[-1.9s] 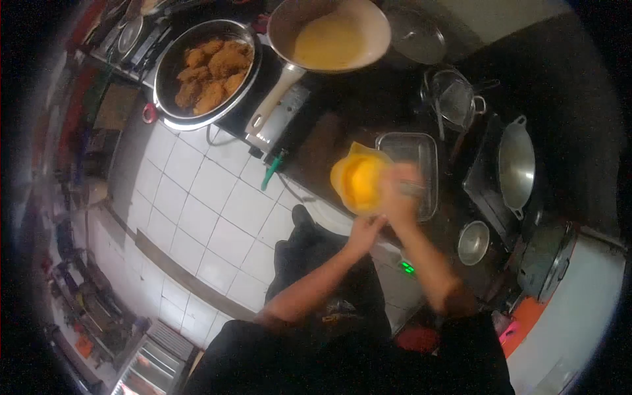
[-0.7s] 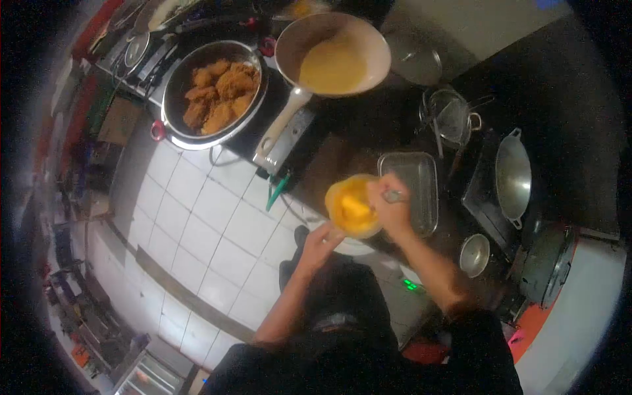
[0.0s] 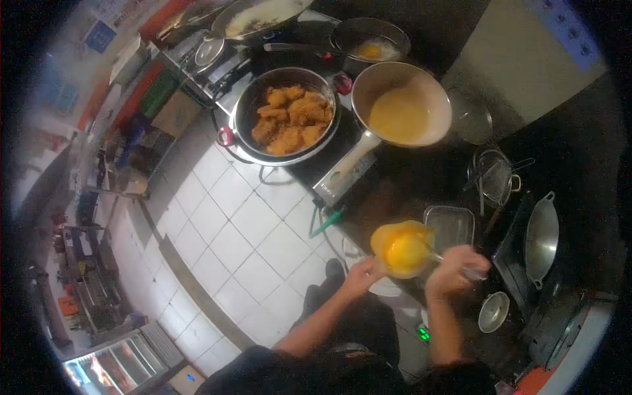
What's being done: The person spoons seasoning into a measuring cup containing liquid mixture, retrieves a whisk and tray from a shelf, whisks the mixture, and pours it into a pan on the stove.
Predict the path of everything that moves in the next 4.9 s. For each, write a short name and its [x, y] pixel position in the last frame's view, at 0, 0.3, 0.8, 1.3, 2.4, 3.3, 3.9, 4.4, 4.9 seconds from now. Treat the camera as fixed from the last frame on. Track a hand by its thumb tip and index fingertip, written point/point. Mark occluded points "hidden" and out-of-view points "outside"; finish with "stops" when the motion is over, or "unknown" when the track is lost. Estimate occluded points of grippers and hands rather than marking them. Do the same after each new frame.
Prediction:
translucent plastic measuring cup: [402, 248] [400, 249] [403, 250] [405, 254] [416, 255] [420, 254] [412, 254] [408, 253] [402, 253]
metal whisk: [444, 262] [436, 254] [440, 259] [447, 254] [451, 257] [450, 275] [449, 262] [447, 259] [425, 255]
left hand: [385, 275]/[386, 267] [383, 273]/[382, 268] [381, 275]/[382, 271] [393, 284]/[394, 284] [438, 292]/[441, 282] [441, 287]/[445, 278] [419, 286]/[417, 285] [402, 280]/[399, 285] [403, 283]/[402, 281]
right hand: [462, 249]/[461, 255] [431, 241]/[433, 246] [447, 241]/[448, 251] [454, 235]/[456, 241] [466, 251]/[469, 256] [456, 255]/[457, 255] [461, 248]/[462, 258] [459, 246]/[460, 257] [416, 246]/[421, 253]

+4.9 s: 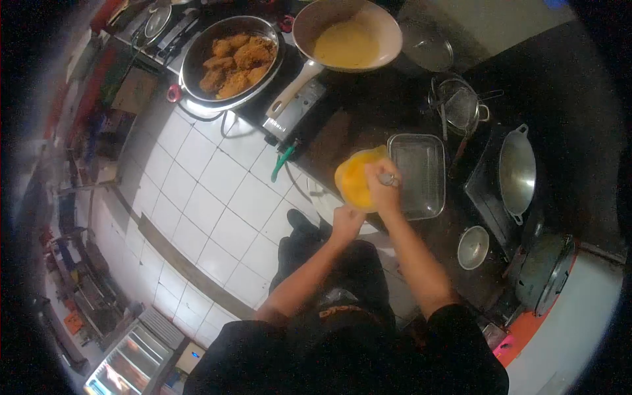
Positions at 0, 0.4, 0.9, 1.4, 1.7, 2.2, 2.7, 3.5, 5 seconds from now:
translucent plastic measuring cup: [360, 180] [363, 181] [363, 180] [361, 177] [369, 176] [366, 176] [362, 170] [281, 6] [259, 18]
metal whisk: [381, 178] [397, 176] [396, 167] [386, 174] [410, 182] [398, 174] [429, 183] outside [410, 26]
left hand: [365, 212]/[364, 211] [364, 210]/[362, 208] [365, 207]/[366, 201] [372, 216]/[374, 216] [381, 212]/[385, 207] [376, 207]/[375, 211] [349, 208]/[345, 215] [256, 12]/[249, 24] outside/[271, 5]
right hand: [370, 168]/[377, 176] [392, 159]/[395, 165] [395, 153]/[398, 158] [381, 162]/[386, 167] [391, 163]/[397, 162] [404, 150]/[412, 162] [439, 160]/[451, 172] outside [455, 46]/[455, 54]

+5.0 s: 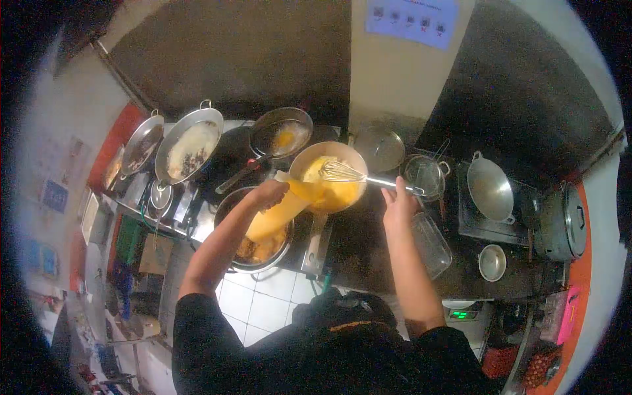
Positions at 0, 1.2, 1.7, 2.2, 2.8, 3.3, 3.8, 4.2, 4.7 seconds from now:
translucent plastic measuring cup: [279, 209] [284, 179] [293, 132] [308, 141] [303, 146] [291, 156] [295, 168] [326, 198] [390, 267]
metal whisk: [371, 180] [387, 197] [386, 197] [385, 200] [394, 197] [372, 179] [384, 168] [403, 199] [413, 282]
left hand: [288, 187]/[282, 197] [318, 198]/[309, 198] [306, 184]/[299, 181] [304, 193]/[298, 187] [318, 184]/[313, 185] [311, 181]/[305, 184] [296, 184]/[304, 188] [322, 238]/[329, 234] [383, 298]/[389, 297]
right hand: [401, 179]/[403, 179] [411, 199]/[411, 202] [414, 199]/[412, 200] [412, 203]/[411, 204] [421, 203]/[416, 203] [388, 182]/[390, 181] [406, 176]/[408, 174] [419, 201]/[422, 191] [415, 293]/[416, 278]

